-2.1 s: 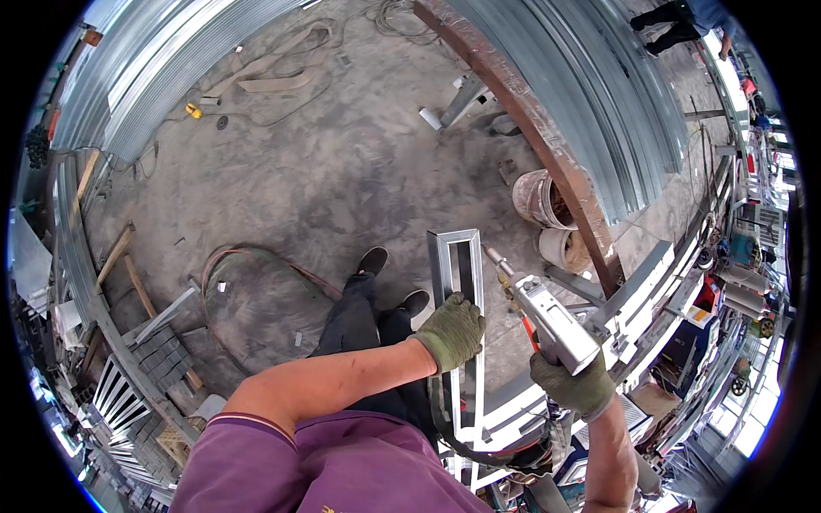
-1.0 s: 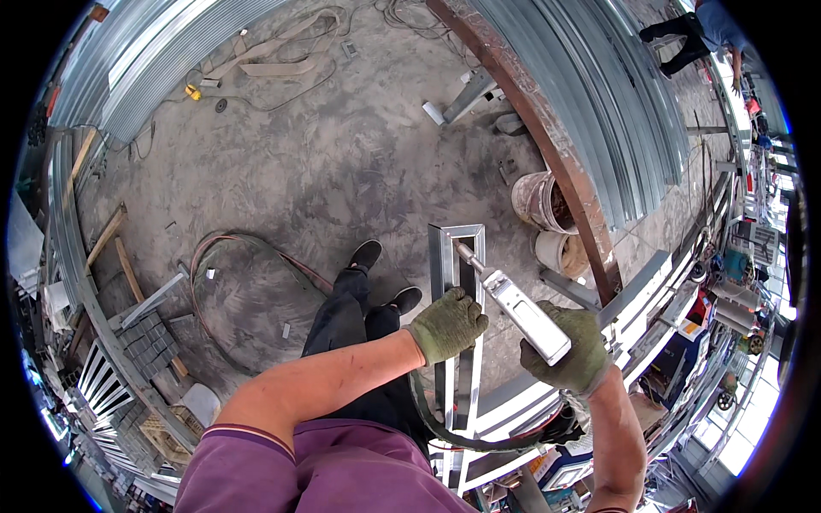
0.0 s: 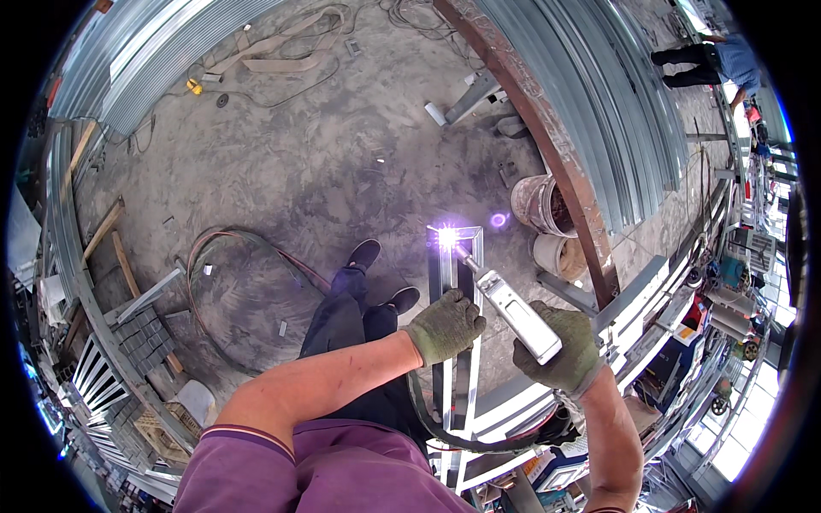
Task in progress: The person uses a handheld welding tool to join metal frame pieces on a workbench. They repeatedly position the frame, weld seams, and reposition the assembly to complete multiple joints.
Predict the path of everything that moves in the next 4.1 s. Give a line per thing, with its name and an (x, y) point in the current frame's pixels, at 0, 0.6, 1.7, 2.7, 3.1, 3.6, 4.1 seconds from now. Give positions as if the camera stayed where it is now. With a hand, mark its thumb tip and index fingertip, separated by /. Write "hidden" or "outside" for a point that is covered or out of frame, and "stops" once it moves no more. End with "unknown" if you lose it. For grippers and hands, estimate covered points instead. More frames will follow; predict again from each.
silver handheld laser welding gun: (513, 312) (513, 312) (483, 327) (452, 318) (460, 330) (456, 335) (482, 334)
long rectangular metal frame: (455, 378) (455, 379) (452, 379) (458, 404) (445, 375) (452, 378) (454, 380)
left hand: (467, 342)/(474, 321) (466, 338)/(471, 323) (455, 350)/(472, 329) (445, 361)/(453, 343) (435, 360)/(456, 342) (438, 360)/(457, 342) (432, 366)/(456, 343)
right hand: (523, 344)/(521, 320) (517, 349)/(522, 324) (472, 365)/(486, 343) (442, 360)/(458, 336) (445, 366)/(460, 341) (445, 371)/(466, 346) (456, 373)/(466, 342)

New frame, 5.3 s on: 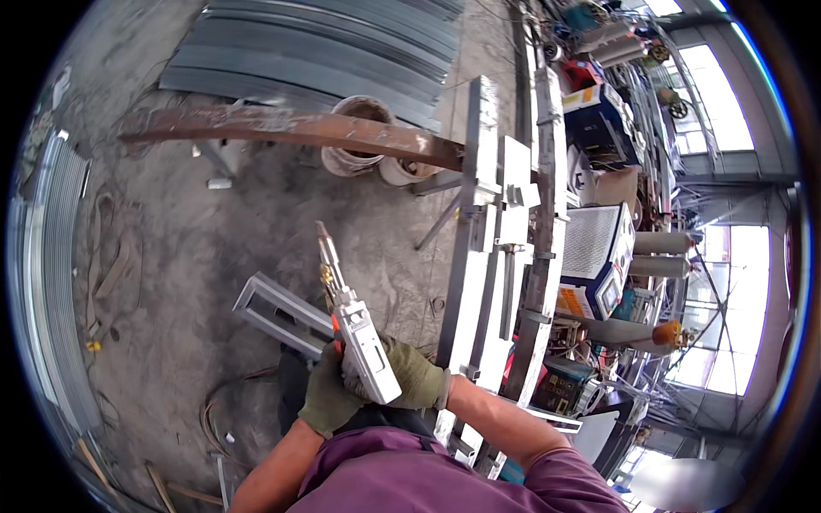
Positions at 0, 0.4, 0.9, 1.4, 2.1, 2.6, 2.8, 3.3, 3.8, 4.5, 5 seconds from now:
silver handheld laser welding gun: (359, 340) (354, 362) (398, 352) (420, 335) (429, 327) (428, 326) (427, 327) (428, 326) (425, 327) stops
long rectangular metal frame: (398, 382) (398, 382) (398, 382) (365, 348) (364, 332) (365, 335) (366, 336) (362, 336) (361, 338) stops
metal claw hammer: (508, 280) (463, 272) (373, 257) (247, 234) (159, 221) (184, 223) (193, 256) (218, 260) (220, 261) (216, 255) (235, 271)
left hand: (370, 371)/(361, 348) (343, 376)/(349, 359) (366, 379)/(351, 351) (385, 362)/(371, 337) (391, 351)/(384, 328) (391, 350)/(385, 329) (392, 348)/(387, 328) (390, 348)/(385, 329) (391, 350)/(385, 332) (386, 353)/(381, 333) (385, 355)/(380, 334)
right hand: (359, 388)/(349, 342) (497, 298)/(503, 296) (529, 269)/(527, 275) (297, 224)/(280, 200) (201, 224)/(199, 201) (223, 217)/(221, 205) (208, 239)/(206, 223) (237, 251)/(235, 236) (235, 248)/(237, 232) (235, 251)/(236, 230) (257, 261)/(258, 246)

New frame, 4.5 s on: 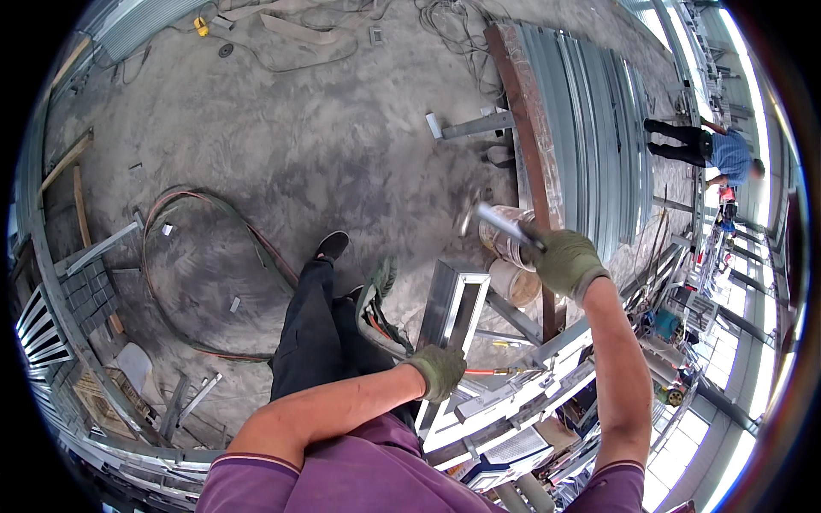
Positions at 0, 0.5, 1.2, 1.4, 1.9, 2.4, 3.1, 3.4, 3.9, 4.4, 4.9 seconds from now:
silver handheld laser welding gun: (484, 394) (478, 393) (446, 370) (439, 342) (444, 362) (460, 369) (474, 404) (466, 423) (385, 385) (332, 298) (371, 224)
long rectangular metal frame: (441, 357) (440, 358) (440, 413) stops
metal claw hammer: (503, 226) (499, 252) (546, 413) (484, 434) (450, 414) (495, 438) (495, 438) (495, 438) (495, 438) (495, 438) hidden
left hand: (444, 382)/(451, 367) (439, 381)/(447, 365) (428, 374)/(433, 359) (419, 367)/(425, 357) (428, 390)/(435, 374) (426, 402)/(431, 377) (421, 401)/(444, 384) (407, 396)/(417, 377) (337, 292)/(348, 283) (276, 181)/(297, 181) (325, 117)/(330, 128)
right hand: (523, 250)/(521, 233) (525, 276)/(518, 259) (525, 415)/(522, 421) (465, 430)/(463, 435) (431, 430)/(436, 432) (438, 406)/(457, 384) (469, 395)/(480, 393) (471, 408)/(478, 409) (406, 337)/(405, 348) (370, 255)/(362, 264) (409, 184)/(402, 200)

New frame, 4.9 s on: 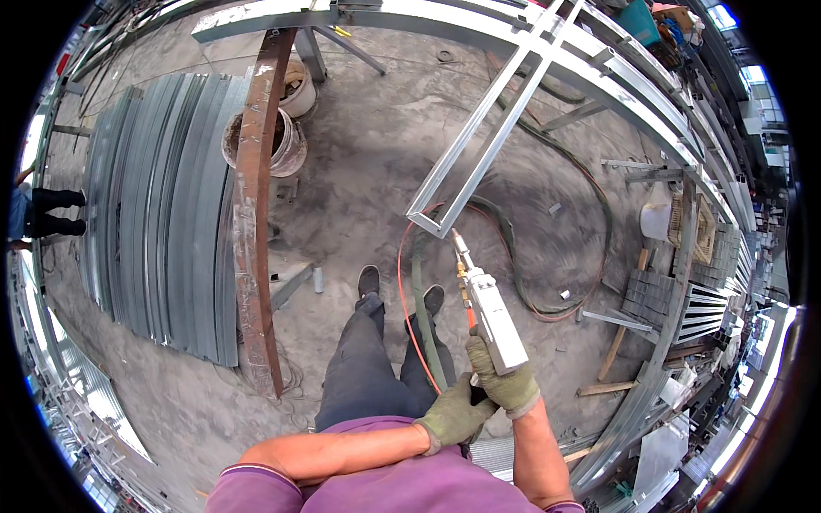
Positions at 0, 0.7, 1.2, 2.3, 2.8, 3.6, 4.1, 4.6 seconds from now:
left hand: (496, 400)/(482, 381) (502, 390)/(479, 380) (514, 385)/(496, 377) (515, 386)/(499, 381) (513, 390)/(498, 384) (513, 394)/(496, 384) (511, 403)/(499, 397) (517, 402)/(499, 395)
right hand: (469, 352)/(472, 336) (476, 333)/(475, 325) (477, 333)/(476, 316) (477, 334)/(478, 317) (478, 334)/(478, 318) (478, 340)/(478, 324) (472, 340)/(479, 327) (484, 345)/(489, 330)

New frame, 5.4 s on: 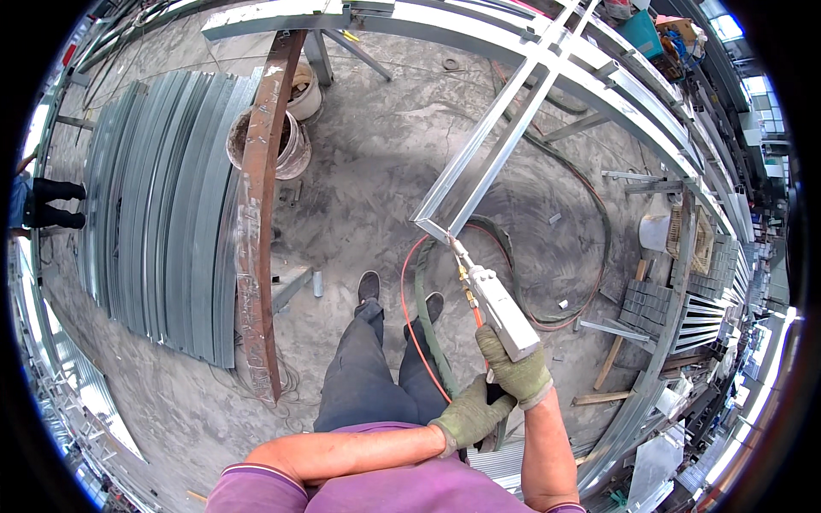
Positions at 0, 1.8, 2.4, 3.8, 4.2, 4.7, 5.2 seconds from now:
silver handheld laser welding gun: (499, 308) (498, 309) (509, 325) (496, 314) (496, 314) (496, 317) (487, 329)
left hand: (517, 397)/(495, 390) (512, 398)/(492, 389) (513, 410)/(493, 398) (510, 401)/(492, 391) (509, 402)/(490, 392) (508, 404)/(488, 391) (504, 414)/(486, 401)
right hand: (477, 342)/(486, 323) (474, 339)/(481, 330) (484, 354)/(490, 339) (472, 344)/(477, 337) stops

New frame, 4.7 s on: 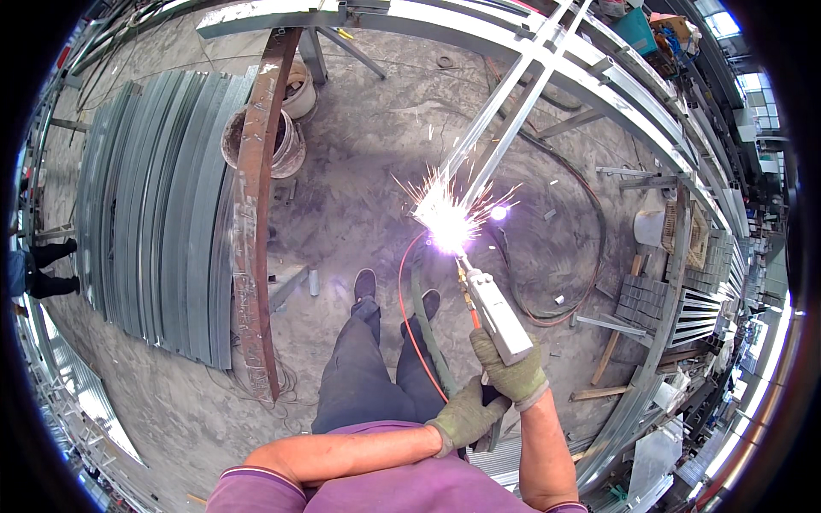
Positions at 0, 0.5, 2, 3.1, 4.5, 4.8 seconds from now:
silver handheld laser welding gun: (495, 312) (486, 324) (495, 317) (537, 335) (501, 344) (517, 337)
left hand: (508, 399)/(488, 387) (504, 409)/(486, 397) (506, 403)/(486, 391) (463, 276)/(447, 242) (478, 191)/(458, 156) (478, 194)/(473, 168)
right hand: (472, 342)/(477, 335) (467, 350)/(475, 338) (471, 345)/(478, 339) (505, 358)/(514, 345) (481, 366)/(489, 353) (494, 361)/(502, 351)

